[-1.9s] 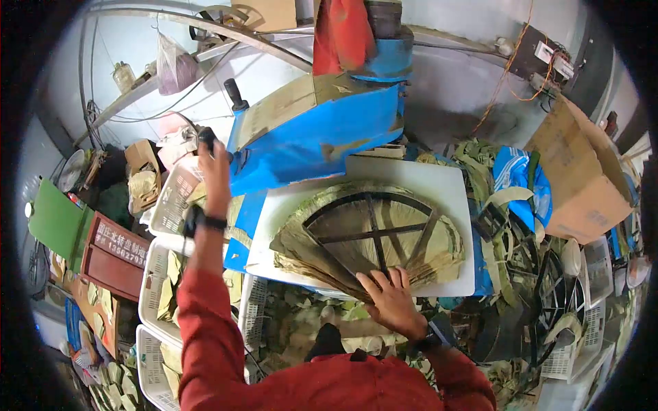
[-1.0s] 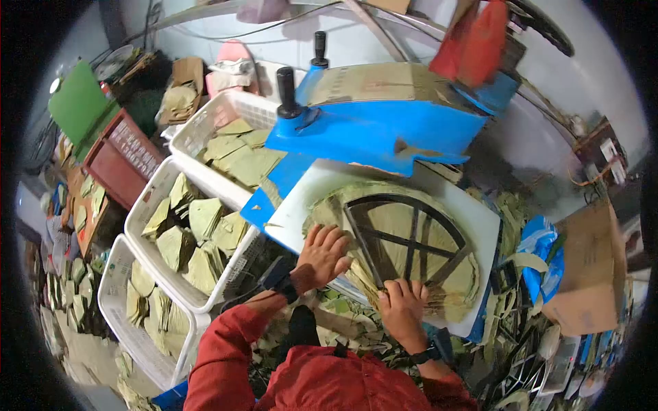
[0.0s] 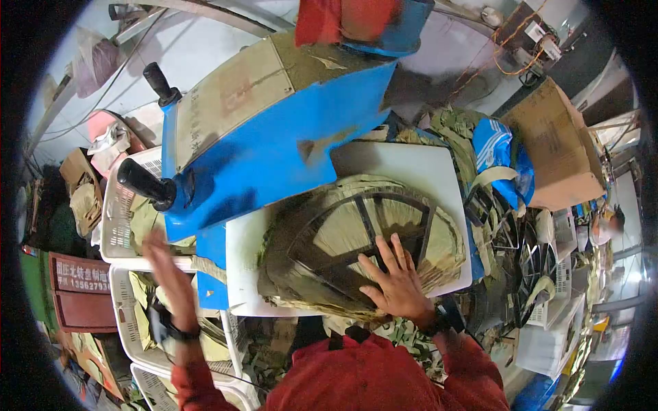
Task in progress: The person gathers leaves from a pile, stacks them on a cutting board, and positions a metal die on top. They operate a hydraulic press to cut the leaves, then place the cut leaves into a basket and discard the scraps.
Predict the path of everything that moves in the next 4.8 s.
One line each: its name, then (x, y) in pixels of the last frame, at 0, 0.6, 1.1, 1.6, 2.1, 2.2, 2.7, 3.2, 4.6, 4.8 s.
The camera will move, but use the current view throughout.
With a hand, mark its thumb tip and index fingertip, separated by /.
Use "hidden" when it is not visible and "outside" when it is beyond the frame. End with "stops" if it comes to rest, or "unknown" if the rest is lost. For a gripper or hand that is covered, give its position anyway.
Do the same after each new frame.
blue press swing arm with two handles: (272, 128) (285, 156) (334, 186) (355, 189) (347, 196) (350, 195) (318, 182) (274, 95) stops
bundle of leaf stem and rim scraps: hidden hidden hidden hidden hidden hidden hidden hidden (528, 340) (487, 339)
bunch of flat leaf trimmings: hidden hidden hidden hidden hidden hidden hidden hidden (472, 240) (501, 271)
left hand: (166, 252)/(155, 229) (166, 249)/(188, 240) (234, 308)/(191, 284) (293, 318)/(277, 271) (289, 308)/(270, 265) (289, 308)/(271, 265) (327, 342)/(329, 329) (364, 327)/(379, 306) (496, 282)/(493, 264) (519, 315)/(511, 298)
right hand: (365, 288)/(363, 258) (377, 281)/(379, 255) (479, 305)/(462, 285) (502, 282)/(496, 261) (487, 283)/(475, 261) (486, 283)/(472, 261) (434, 335)/(427, 312) (403, 315)/(397, 291) (539, 352)/(544, 353) (521, 356)/(523, 356)

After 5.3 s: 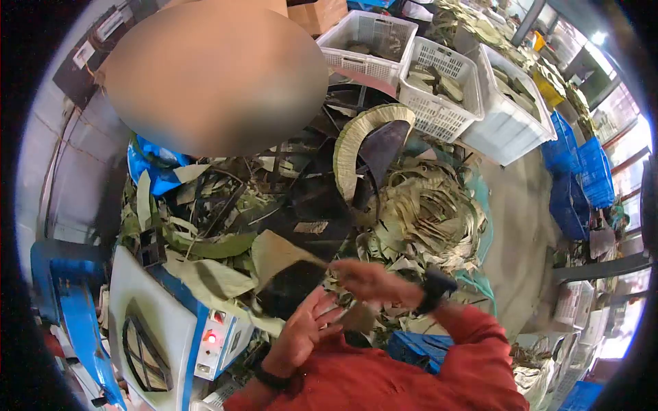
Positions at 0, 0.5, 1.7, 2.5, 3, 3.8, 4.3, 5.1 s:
fan-shaped black metal die: (145, 354) (145, 354) (176, 334) (207, 299) hidden hidden hidden hidden
stack of fan-shaped dried leaves: (147, 360) (147, 360) (136, 364) (179, 357) (204, 401) outside outside outside
bunch of flat leaf trimmings: (231, 279) (177, 276) hidden hidden hidden hidden hidden hidden
left hand: (302, 308)/(324, 295) (176, 380)/(180, 370) (137, 397)/(130, 389) (164, 375)/(140, 364) outside outside outside outside
right hand: (351, 289)/(337, 268) (382, 189)/(380, 172) (183, 350)/(185, 339) (203, 371)/(196, 362) (202, 393)/(201, 395) outside outside outside

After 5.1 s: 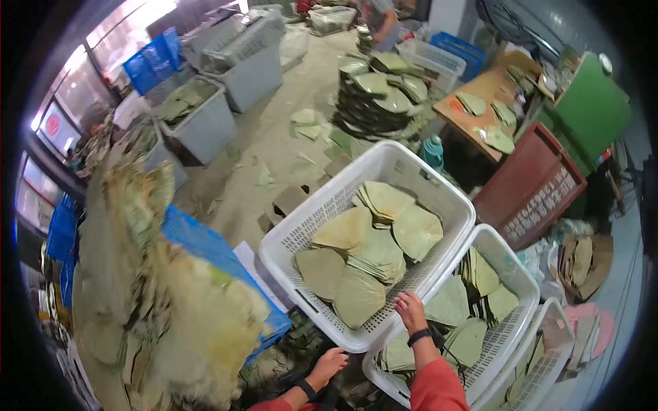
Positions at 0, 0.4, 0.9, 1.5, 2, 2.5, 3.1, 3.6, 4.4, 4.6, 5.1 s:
stack of green-edged folded leaves: hidden (108, 334) (108, 334) (108, 334) (122, 330) (122, 330) (117, 334) (110, 333) outside outside hidden
left hand: (345, 353)/(344, 350) outside unknown

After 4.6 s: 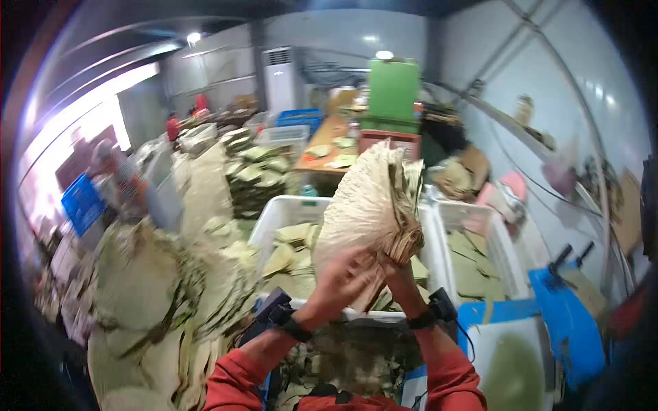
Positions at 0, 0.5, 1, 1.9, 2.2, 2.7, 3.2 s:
stack of green-edged folded leaves: (370, 216) (473, 265) (569, 309) (502, 393) (501, 391) (503, 398) (499, 392)
left hand: (367, 272)/(359, 245) (447, 268)/(451, 270) (515, 317)/(529, 315) (493, 387)/(493, 390) (493, 387)/(492, 391) (492, 393)/(491, 399) (486, 400)/(482, 403)
right hand: (377, 258)/(375, 248) (438, 330)/(458, 303) (546, 379)/(552, 358) unknown

